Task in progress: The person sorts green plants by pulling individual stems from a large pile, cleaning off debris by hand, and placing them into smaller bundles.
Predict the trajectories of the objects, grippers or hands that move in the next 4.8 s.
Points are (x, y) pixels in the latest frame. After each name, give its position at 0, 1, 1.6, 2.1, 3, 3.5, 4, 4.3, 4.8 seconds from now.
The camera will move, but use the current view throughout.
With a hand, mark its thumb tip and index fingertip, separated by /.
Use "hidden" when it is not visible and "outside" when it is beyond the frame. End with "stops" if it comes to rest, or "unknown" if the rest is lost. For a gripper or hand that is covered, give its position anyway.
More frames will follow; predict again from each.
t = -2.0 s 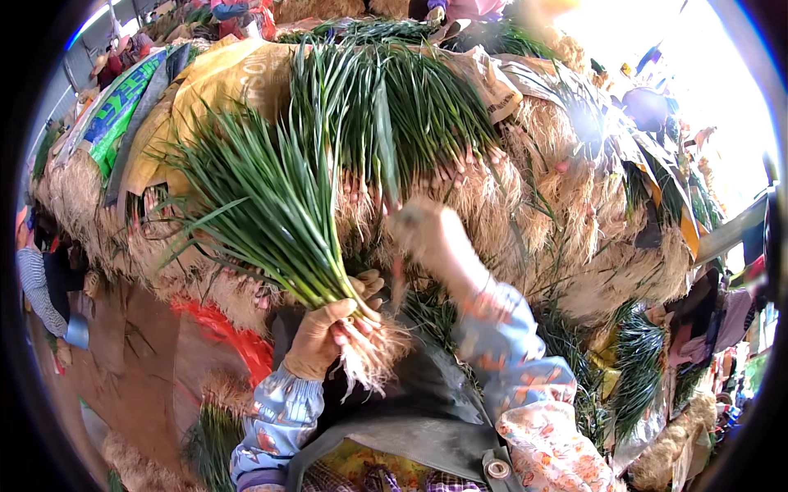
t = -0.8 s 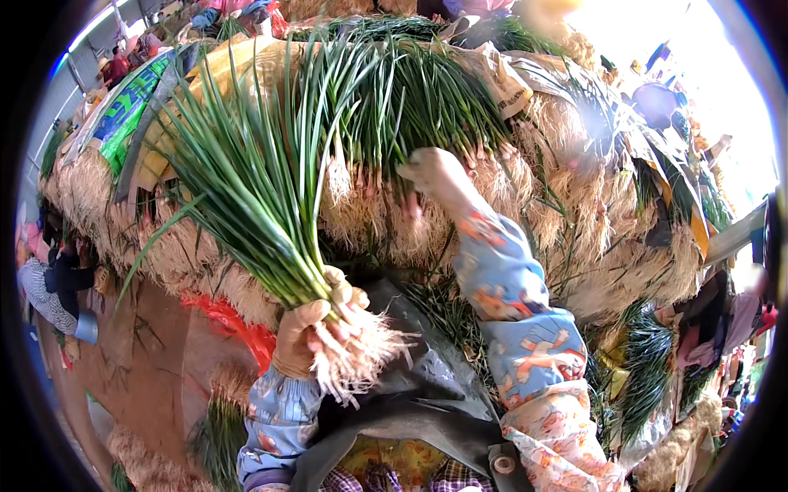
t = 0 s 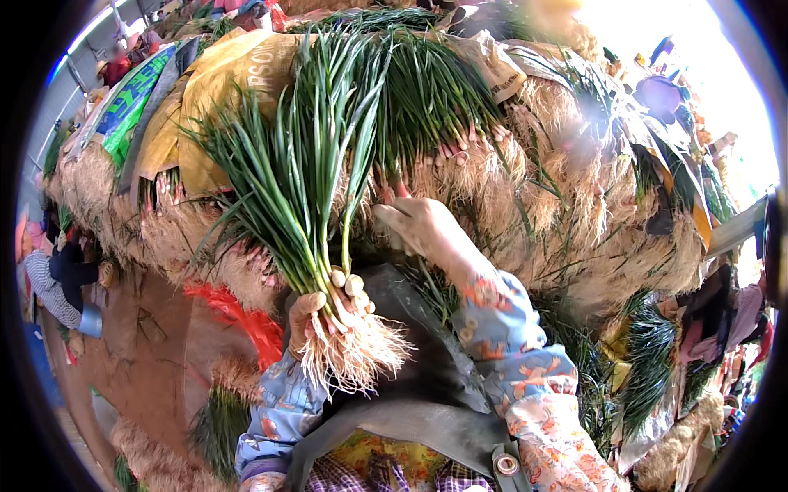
large bunch of green garlic stalks: (295, 234) (285, 244) (301, 253) (315, 245) (296, 218) (312, 246) (308, 259) (309, 283) (313, 296)
left hand: (309, 302)/(331, 279) (324, 305)/(346, 266) (340, 311)/(353, 288) (358, 311)/(371, 290) (326, 309)/(351, 275) (321, 309)/(357, 295) (310, 324)/(351, 290) (315, 353)/(358, 312) (321, 368)/(365, 336)
right hand: (377, 227)/(385, 244) (400, 238)/(395, 251) (392, 327)/(393, 319) (400, 242)/(399, 240) (384, 176)/(397, 187) (412, 232)/(402, 242) (439, 281)/(443, 260) (365, 275)/(342, 266) (389, 290)/(388, 293)

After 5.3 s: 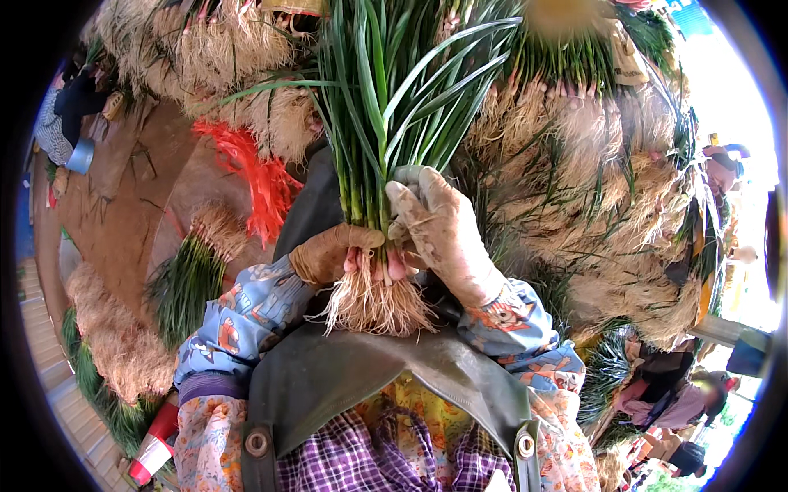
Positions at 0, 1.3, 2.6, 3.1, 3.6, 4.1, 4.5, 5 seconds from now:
large bunch of green garlic stalks: (376, 160) (427, 179) (371, 196) (418, 199) (441, 200) (454, 196) (439, 188) (456, 180)
left hand: (373, 243)/(406, 243) (272, 172)/(304, 159) (331, 142)/(339, 126) (353, 97)/(365, 81) (378, 105)/(387, 87) (405, 113)/(418, 90) (431, 124)/(434, 100) (380, 110)/(410, 102)
right hand: (396, 194)/(399, 190) (449, 206)/(422, 142) (366, 148)/(377, 146) (660, 153)/(657, 144) (642, 158)/(637, 149) unknown

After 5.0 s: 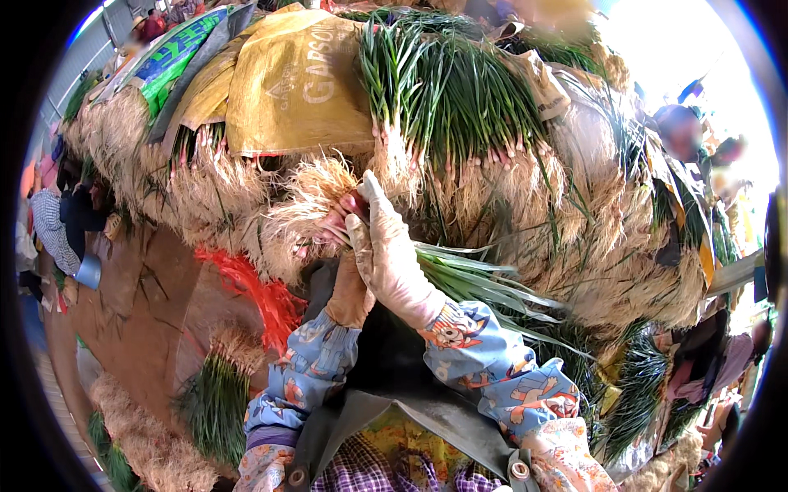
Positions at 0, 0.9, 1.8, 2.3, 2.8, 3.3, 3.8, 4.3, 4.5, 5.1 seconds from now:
large bunch of green garlic stalks: (425, 271) (442, 297) (430, 296) (417, 298) (418, 295) (419, 293) (425, 292) (412, 312) (398, 306) (390, 292)
few thin green garlic stalks: hidden (627, 159) (604, 121) (541, 128) (537, 135) (544, 127) (523, 150) (470, 243) (484, 229) hidden
left hand: (350, 228)/(373, 213) (367, 238)/(374, 215) (352, 236)/(361, 218) (343, 246)/(356, 229) unknown
right hand: (358, 222)/(370, 178) (625, 173)/(632, 183) (599, 129)/(590, 131) (559, 131)/(554, 116) (540, 148)/(536, 142) (546, 127)/(534, 110) (536, 148)/(526, 125) (471, 249)/(446, 221) (467, 243)/(452, 220) (377, 217)/(377, 206)

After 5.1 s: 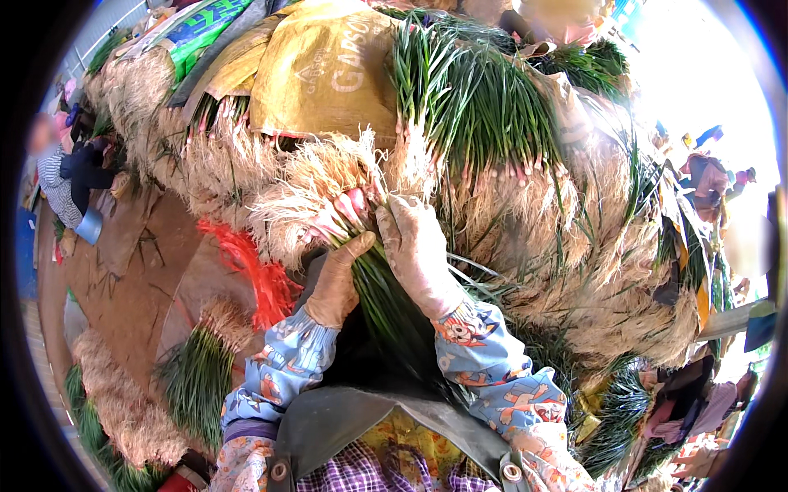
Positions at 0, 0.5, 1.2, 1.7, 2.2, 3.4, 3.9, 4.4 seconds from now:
large bunch of green garlic stalks: (388, 289) (382, 301) (71, 389) (177, 353) (185, 347) (175, 352) (197, 344) (197, 344)
right hand: (386, 213)/(388, 202) (371, 243)/(382, 202) unknown

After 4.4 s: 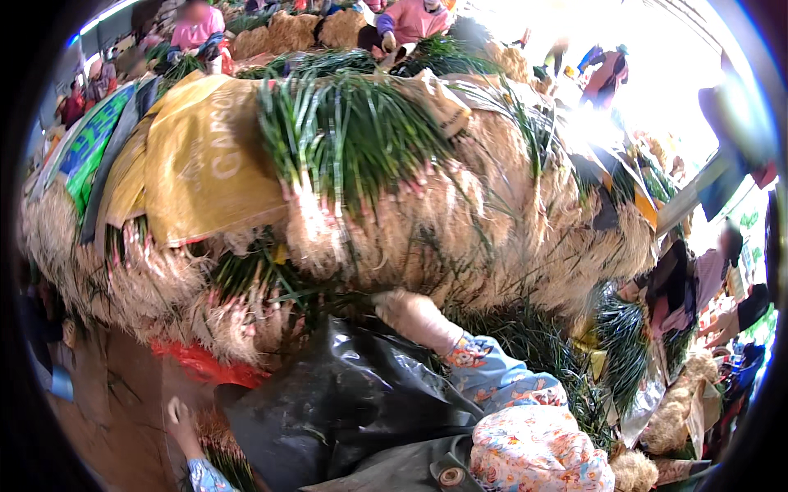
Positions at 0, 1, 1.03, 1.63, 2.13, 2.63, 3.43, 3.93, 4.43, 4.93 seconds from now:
small bunch of green garlic stalks: hidden hidden hidden hidden hidden (416, 165) (376, 252) (240, 165) (265, 253) (321, 256)
handful of green garlic stalks: (382, 148) (379, 134) (384, 131) (330, 140) (357, 137) stops
left hand: (182, 405)/(176, 398) (365, 153)/(353, 171) (367, 149)/(359, 167) (341, 164)/(319, 173) (338, 225)/(340, 208) (384, 237)/(388, 231) (366, 292)/(375, 304) (232, 253)/(264, 280) (339, 273)/(360, 273) (372, 282)/(384, 300)
right hand: (380, 312)/(378, 300) (382, 163)/(403, 175) (381, 162)/(400, 170) (426, 182)/(435, 172) (364, 167)/(368, 183) (422, 182)/(418, 179) (379, 257)/(365, 270) (432, 317)/(433, 314) (389, 185)/(391, 175) (367, 248)/(369, 251)

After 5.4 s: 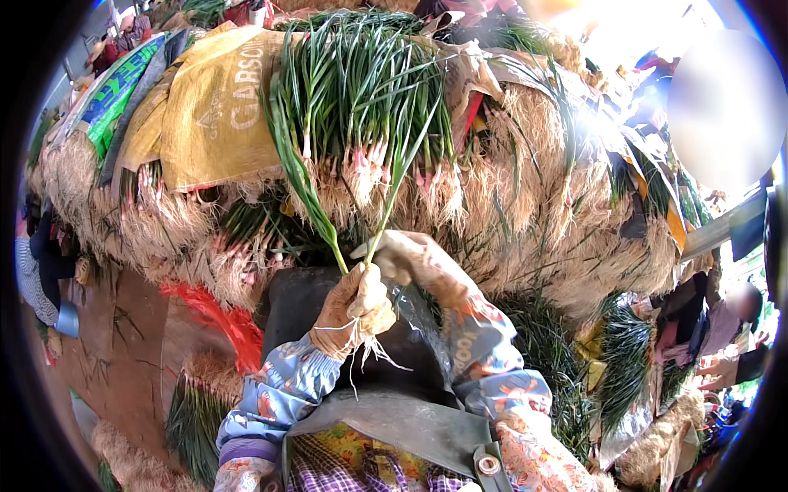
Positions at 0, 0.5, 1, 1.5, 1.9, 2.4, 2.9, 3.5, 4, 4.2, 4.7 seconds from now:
small bunch of green garlic stalks: (330, 234) (255, 225) (286, 217) (304, 213) (308, 204) (317, 211) (309, 218) (295, 210) (295, 216) (306, 224) (295, 232)
left hand: (353, 263)/(357, 292) (287, 282)/(315, 303) (347, 246)/(362, 249) (345, 257)/(359, 270) (354, 248)/(381, 251) (368, 244)/(378, 256) (323, 268)/(344, 294) (367, 246)/(379, 245) (335, 255)/(344, 275) (344, 267)/(347, 287) (337, 277)/(351, 299)
right hand: (387, 240)/(375, 257) (427, 280)/(423, 273) (400, 169)/(407, 170) (422, 270)/(419, 264) (396, 150)/(405, 158) (368, 217)/(365, 226) (399, 246)/(400, 248) (396, 193)/(401, 198) (420, 266)/(417, 277) (380, 231)/(359, 243) (385, 233)/(387, 234)

